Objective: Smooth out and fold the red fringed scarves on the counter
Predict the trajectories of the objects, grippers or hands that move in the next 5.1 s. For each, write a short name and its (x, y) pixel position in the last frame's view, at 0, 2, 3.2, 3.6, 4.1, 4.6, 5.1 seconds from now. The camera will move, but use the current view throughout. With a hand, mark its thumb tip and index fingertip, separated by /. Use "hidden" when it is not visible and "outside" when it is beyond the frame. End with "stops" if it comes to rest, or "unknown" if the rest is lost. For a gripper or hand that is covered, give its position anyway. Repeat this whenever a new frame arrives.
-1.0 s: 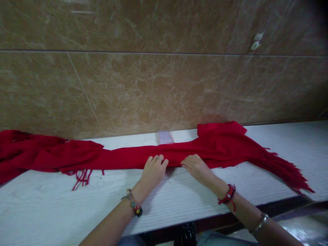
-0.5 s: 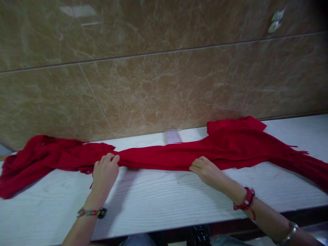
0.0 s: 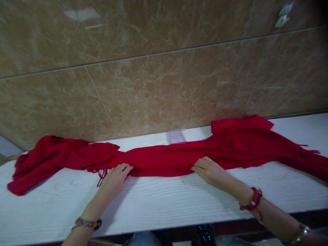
long red fringed scarf: (173, 159) (179, 159) (184, 154) (188, 153) (181, 157) stops
right hand: (195, 169)/(193, 172) (205, 158)/(201, 153) (267, 126)/(262, 121) (224, 153)/(218, 150) (217, 159)/(208, 155) (219, 166)/(215, 168) (219, 163)/(213, 164)

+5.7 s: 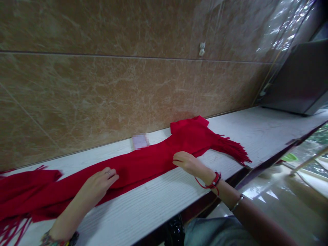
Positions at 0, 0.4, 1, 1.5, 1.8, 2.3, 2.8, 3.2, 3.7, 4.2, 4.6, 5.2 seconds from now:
long red fringed scarf: (143, 165) (144, 165) (146, 168) (149, 166) (151, 165) (146, 159) (145, 159) (145, 161) (145, 164) (143, 167) (137, 171) (140, 169)
left hand: (102, 180)/(117, 177) (100, 193)/(116, 188) (158, 149)/(159, 149) (160, 143)/(160, 145) (168, 147)/(170, 146) (170, 156)/(172, 149) (170, 156)/(170, 147) (156, 171)/(155, 159) (148, 174)/(146, 162) (134, 175)/(132, 164) (124, 171)/(116, 163) (119, 156)/(121, 157)
right hand: (175, 163)/(173, 165) (181, 164)/(174, 166) (180, 168)/(175, 170) (181, 167)/(176, 170) (181, 167)/(177, 170) (180, 168)/(177, 170) (177, 166)/(176, 153) (172, 162)/(171, 149) (166, 165)/(164, 152) (156, 172)/(153, 159) (137, 160)/(134, 150) (154, 145)/(153, 146)

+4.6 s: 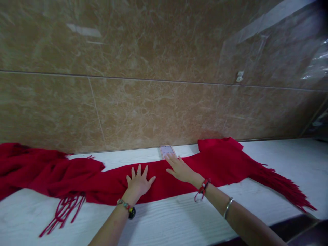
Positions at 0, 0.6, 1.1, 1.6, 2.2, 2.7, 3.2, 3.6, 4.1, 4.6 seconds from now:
long red fringed scarf: (167, 179) (167, 178) (168, 179) (167, 177) (167, 176) (168, 178) (170, 177) (169, 178) (171, 175) (173, 174)
left hand: (154, 176)/(146, 167) (150, 160)/(151, 162) (154, 164)/(156, 163) (155, 169)/(156, 160) (157, 184)/(154, 169) (159, 192)/(157, 177) (161, 191)/(162, 180) (159, 187)/(156, 174) (160, 189)/(160, 176) (161, 186)/(161, 174)
right hand: (168, 168)/(165, 157) (182, 157)/(180, 158) (181, 158)/(180, 158) (174, 163)/(168, 161) (173, 193)/(164, 178) (173, 192)/(165, 175) (173, 192)/(169, 173) (182, 188)/(178, 173) (194, 182)/(188, 171) (189, 174)/(185, 164)

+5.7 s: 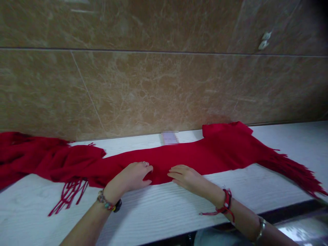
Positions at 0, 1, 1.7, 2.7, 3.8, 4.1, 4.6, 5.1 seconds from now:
left hand: (149, 181)/(152, 175) (108, 171)/(123, 162) (71, 175)/(83, 174) (119, 186)/(125, 189) (99, 188)/(104, 188) (97, 192)/(107, 190) (79, 193)/(86, 192) (82, 189)/(90, 187)
right hand: (173, 180)/(167, 176) (158, 184)/(154, 183) (157, 184)/(154, 183) (161, 185)/(151, 180) (163, 181)/(157, 181) stops

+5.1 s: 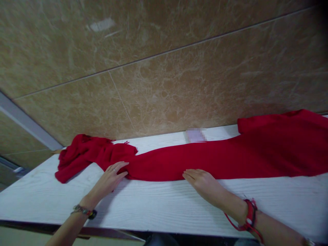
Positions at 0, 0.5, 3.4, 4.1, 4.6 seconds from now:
left hand: (124, 175)/(129, 174) (117, 189)/(121, 189) unknown

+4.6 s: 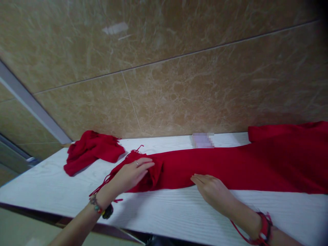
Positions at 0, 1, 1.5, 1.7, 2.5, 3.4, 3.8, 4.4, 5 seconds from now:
left hand: (144, 172)/(154, 166) (96, 163)/(105, 154) (149, 174)/(151, 175) (148, 175)/(150, 177) (157, 192)/(159, 177) (186, 172)/(185, 160) (188, 174)/(186, 161) (187, 175)/(184, 161) (183, 169)/(178, 156)
right hand: (202, 182)/(191, 180) (202, 182)/(192, 181) (197, 181)/(191, 181) (197, 182)/(190, 182) (206, 185)/(193, 181) (206, 183)/(201, 166) (209, 189)/(200, 172) (225, 178)/(219, 162) (227, 171)/(223, 155)

